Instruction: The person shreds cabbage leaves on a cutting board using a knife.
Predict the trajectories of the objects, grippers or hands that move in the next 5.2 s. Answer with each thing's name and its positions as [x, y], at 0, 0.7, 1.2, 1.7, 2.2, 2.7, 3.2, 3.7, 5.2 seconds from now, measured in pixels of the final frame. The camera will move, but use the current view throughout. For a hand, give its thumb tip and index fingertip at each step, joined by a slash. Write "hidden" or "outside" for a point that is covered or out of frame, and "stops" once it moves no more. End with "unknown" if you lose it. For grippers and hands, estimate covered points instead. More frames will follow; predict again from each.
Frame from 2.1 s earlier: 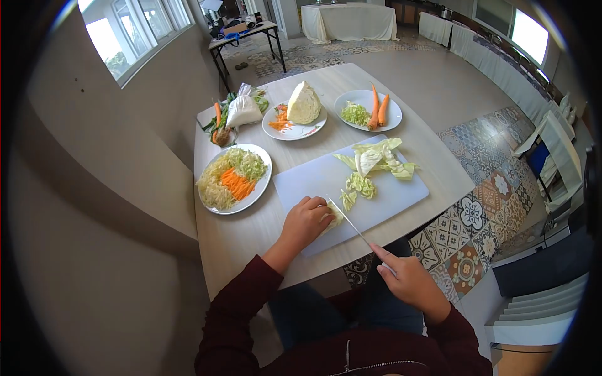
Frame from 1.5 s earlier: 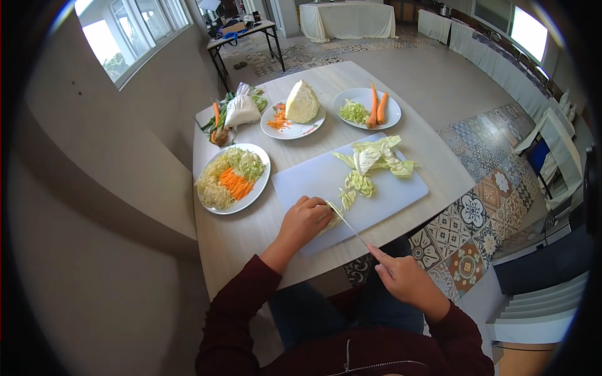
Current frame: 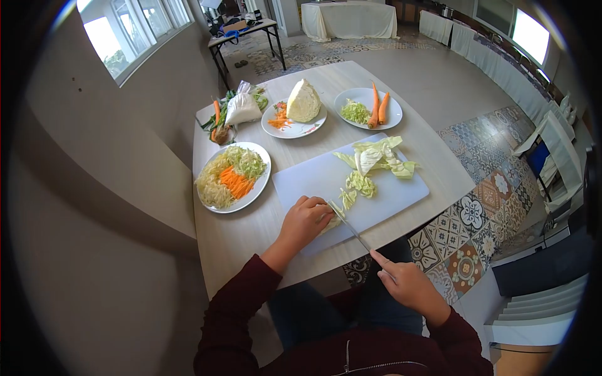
kitchen knife: [364, 243] [368, 244] [372, 241] [368, 234] [361, 239] [365, 242] [343, 218] [360, 239] [375, 241]
left hand: [330, 216]/[329, 213] [333, 228]/[330, 213] [333, 224]/[331, 212] [333, 226]/[332, 212] [333, 226]/[333, 213] [333, 226]/[332, 213] [333, 226]/[331, 214] [333, 225]/[331, 213] [330, 221]/[331, 214]
right hand: [381, 274]/[374, 249] [387, 275]/[380, 251] [390, 271]/[383, 246] [386, 268]/[381, 241] [379, 269]/[372, 244] [383, 273]/[376, 249] [358, 245]/[351, 222] [374, 267]/[368, 244] [393, 274]/[386, 247]

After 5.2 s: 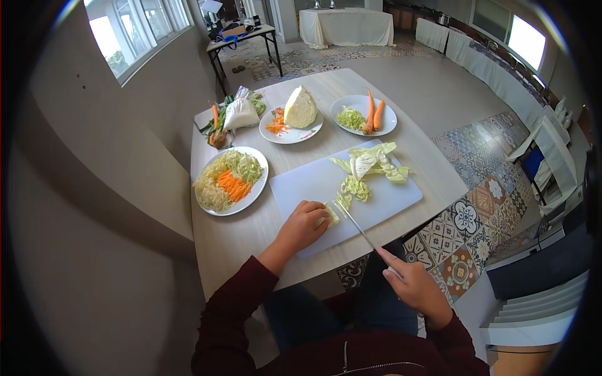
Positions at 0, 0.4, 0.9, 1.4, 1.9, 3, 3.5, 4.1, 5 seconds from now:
kitchen knife: [370, 243] [359, 239] [356, 241] [355, 247] [353, 240] [363, 254] [353, 243] [359, 242] [361, 239]
right hand: [388, 274]/[381, 248] [375, 271]/[369, 246] [372, 273]/[367, 246] [365, 278]/[363, 253] [364, 267]/[359, 244] [377, 287]/[372, 263] [367, 271]/[361, 248] [372, 270]/[367, 246] [374, 270]/[370, 245]

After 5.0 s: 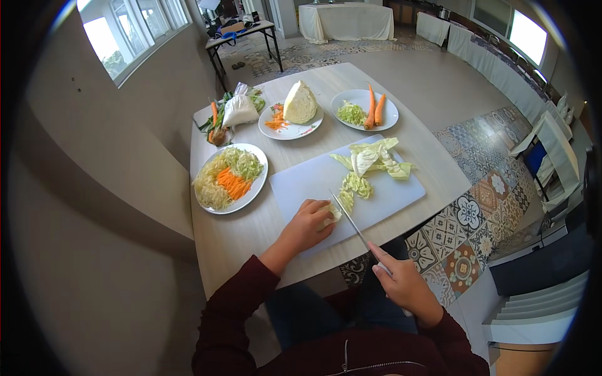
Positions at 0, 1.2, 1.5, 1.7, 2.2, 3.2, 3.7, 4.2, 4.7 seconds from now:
kitchen knife: [362, 237] [362, 242] [348, 223] [350, 229] [360, 243] [363, 240] [360, 241] [359, 242] [364, 246]
right hand: [376, 269]/[372, 243] [377, 266]/[369, 245] [358, 247]/[353, 225] [359, 254]/[355, 232] [373, 271]/[367, 247] [374, 267]/[370, 243] [372, 267]/[368, 242] [371, 269]/[366, 246] [379, 273]/[372, 251]

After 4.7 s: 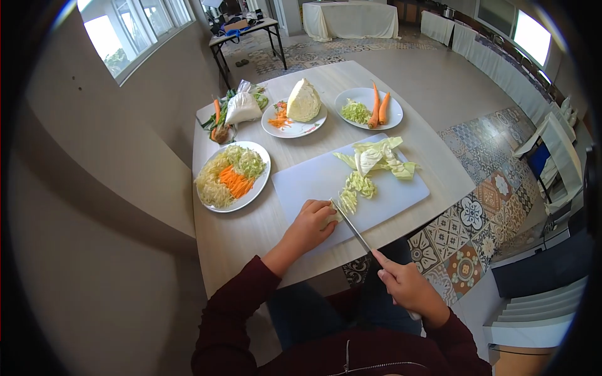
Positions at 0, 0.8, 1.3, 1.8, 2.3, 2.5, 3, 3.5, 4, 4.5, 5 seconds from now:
kitchen knife: [367, 247] [355, 236] [362, 243] [363, 240] [362, 238] [362, 237] [360, 239] [360, 242] [363, 243] [350, 230] [359, 245]
right hand: [381, 274]/[375, 252] [366, 263]/[361, 240] [376, 271]/[371, 247] [375, 267]/[370, 243] [375, 266]/[370, 242] [376, 266]/[370, 242] [374, 265]/[368, 243] [372, 268]/[366, 247] [375, 264]/[368, 247] [362, 256]/[356, 237] [373, 271]/[367, 249]

